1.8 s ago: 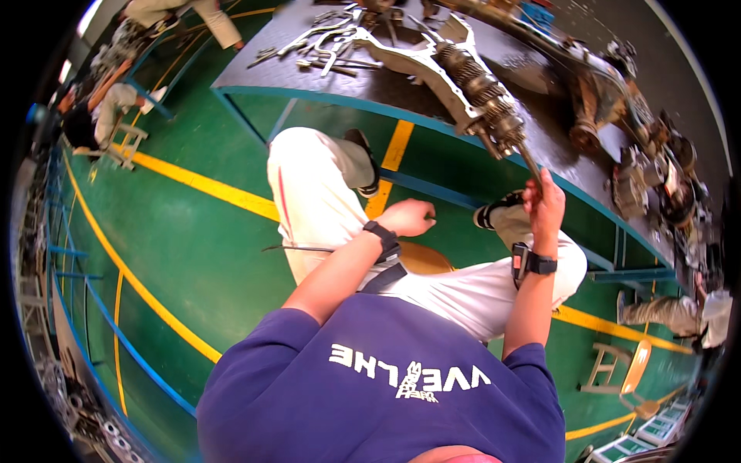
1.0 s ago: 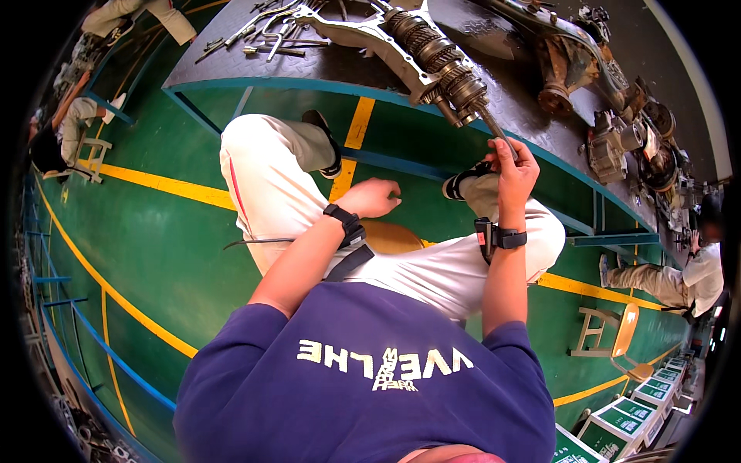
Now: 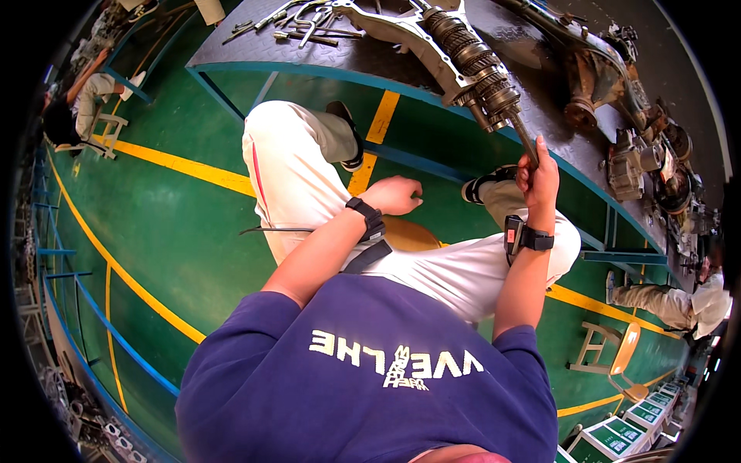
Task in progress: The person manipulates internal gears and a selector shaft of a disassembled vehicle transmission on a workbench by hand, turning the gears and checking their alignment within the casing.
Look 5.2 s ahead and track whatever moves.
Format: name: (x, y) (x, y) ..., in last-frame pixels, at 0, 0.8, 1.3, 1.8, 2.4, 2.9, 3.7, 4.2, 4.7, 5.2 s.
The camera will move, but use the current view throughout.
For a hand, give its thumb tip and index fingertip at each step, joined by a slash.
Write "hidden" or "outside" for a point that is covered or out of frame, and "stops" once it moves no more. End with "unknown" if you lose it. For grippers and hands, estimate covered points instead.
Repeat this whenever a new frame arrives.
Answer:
right hand: (541, 138)/(523, 162) (525, 153)/(532, 149) (541, 146)/(529, 157) (548, 149)/(525, 170) (535, 148)/(532, 149) (531, 150)/(527, 151) (575, 145)/(543, 128) (554, 142)/(542, 140) (504, 112)/(517, 119) (500, 112)/(516, 113)

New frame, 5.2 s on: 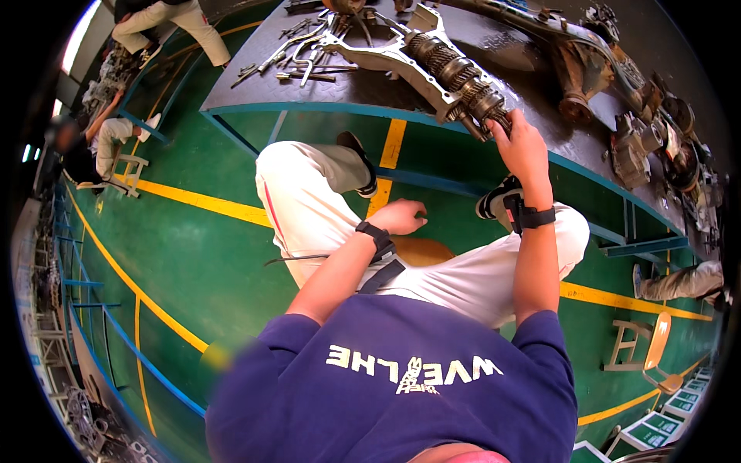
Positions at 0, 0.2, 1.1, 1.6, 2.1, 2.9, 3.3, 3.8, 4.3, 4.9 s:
right hand: (490, 122)/(507, 120) (494, 129)/(509, 124) (507, 124)/(514, 130) (520, 133)/(509, 147) (507, 142)/(512, 135) (514, 129)/(506, 149) (526, 129)/(512, 149) (525, 131)/(507, 148) (509, 138)/(507, 137) (519, 136)/(506, 149)

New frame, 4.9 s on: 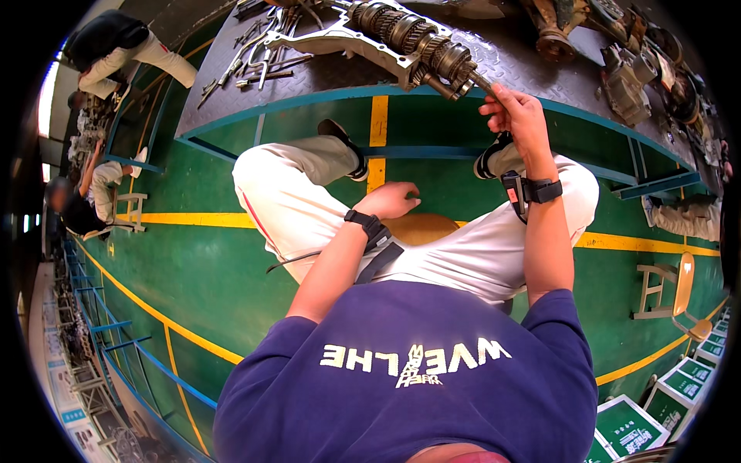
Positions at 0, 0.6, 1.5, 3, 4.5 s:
transmission gear shaft: (418, 38) (422, 40) (438, 44) (428, 34) (430, 42)
right hand: (496, 85)/(487, 102) (503, 86)/(493, 107) (519, 81)/(502, 109) (488, 76)/(498, 67) (513, 91)/(514, 93)

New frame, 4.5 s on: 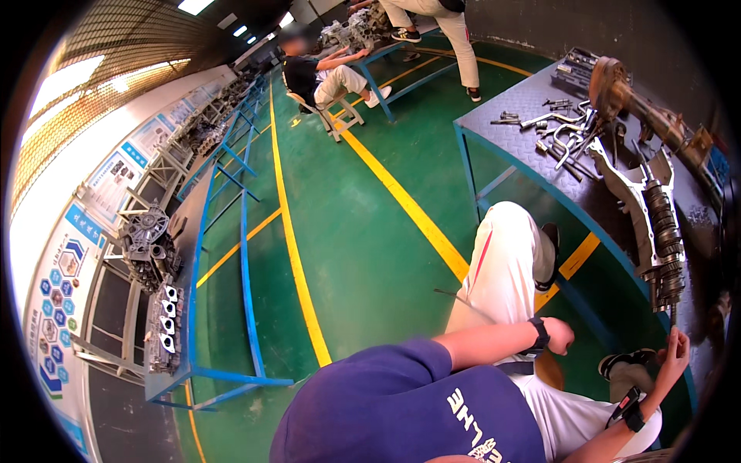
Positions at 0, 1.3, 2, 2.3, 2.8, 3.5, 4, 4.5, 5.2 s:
transmission gear shaft: (667, 243) (668, 240) (672, 229) (677, 231) (668, 239) (673, 228) (663, 236) (653, 234) (669, 255)
left hand: (563, 354)/(564, 347) (557, 346)/(559, 337) (562, 349)/(560, 341) (564, 354)/(562, 346) (564, 351)/(561, 343) (566, 353)/(563, 345) (557, 352)/(559, 345) (550, 345)/(555, 335) (547, 342)/(550, 333)
right hand: (678, 328)/(677, 330) (670, 295)/(677, 298) (683, 311)/(671, 320) (681, 313)/(677, 306) (681, 312)/(685, 295) (680, 315)/(690, 297) (669, 316)/(681, 302) (668, 307)/(657, 311) (660, 310)/(671, 309)

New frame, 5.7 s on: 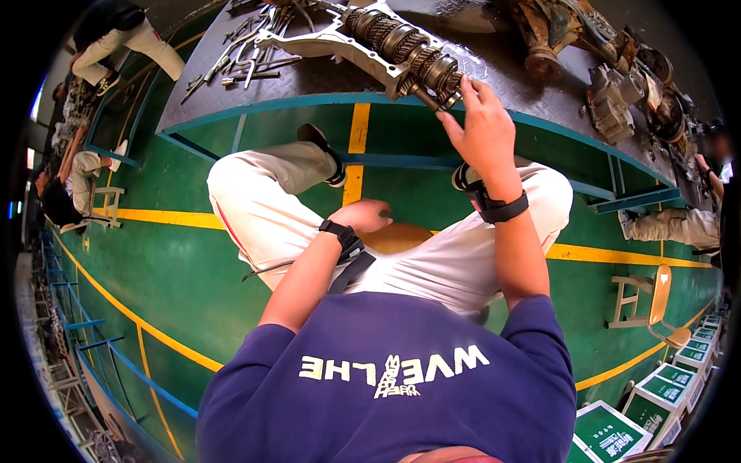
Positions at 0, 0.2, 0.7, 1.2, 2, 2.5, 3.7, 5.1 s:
transmission gear shaft: (406, 46) (411, 47) (418, 47) (419, 45) (420, 47) (421, 49) (426, 51) (416, 50)
right hand: (446, 112)/(466, 78) (461, 95)/(472, 76) (460, 87)/(469, 73) (461, 91)/(472, 81) (486, 101)/(481, 108) (475, 100)/(487, 93) (467, 90)/(480, 80) (447, 104)/(460, 83)

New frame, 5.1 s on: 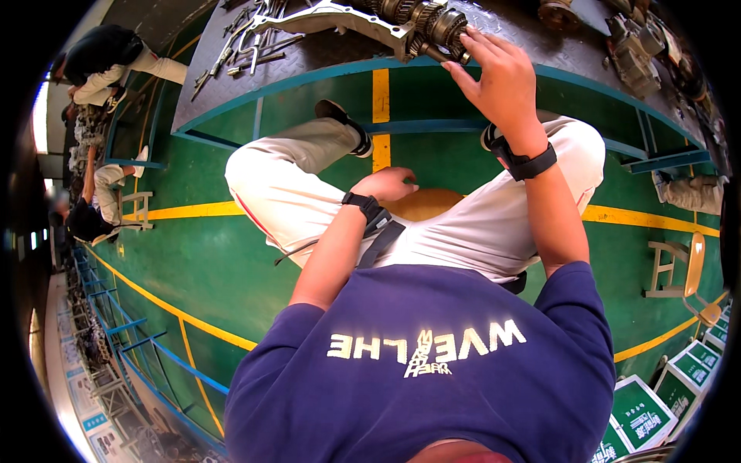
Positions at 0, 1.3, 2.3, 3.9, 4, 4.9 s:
right hand: (454, 61)/(465, 38) (507, 54)/(498, 77) (501, 55)/(499, 80) (495, 59)/(499, 60) (494, 59)/(499, 57) (507, 49)/(502, 66)

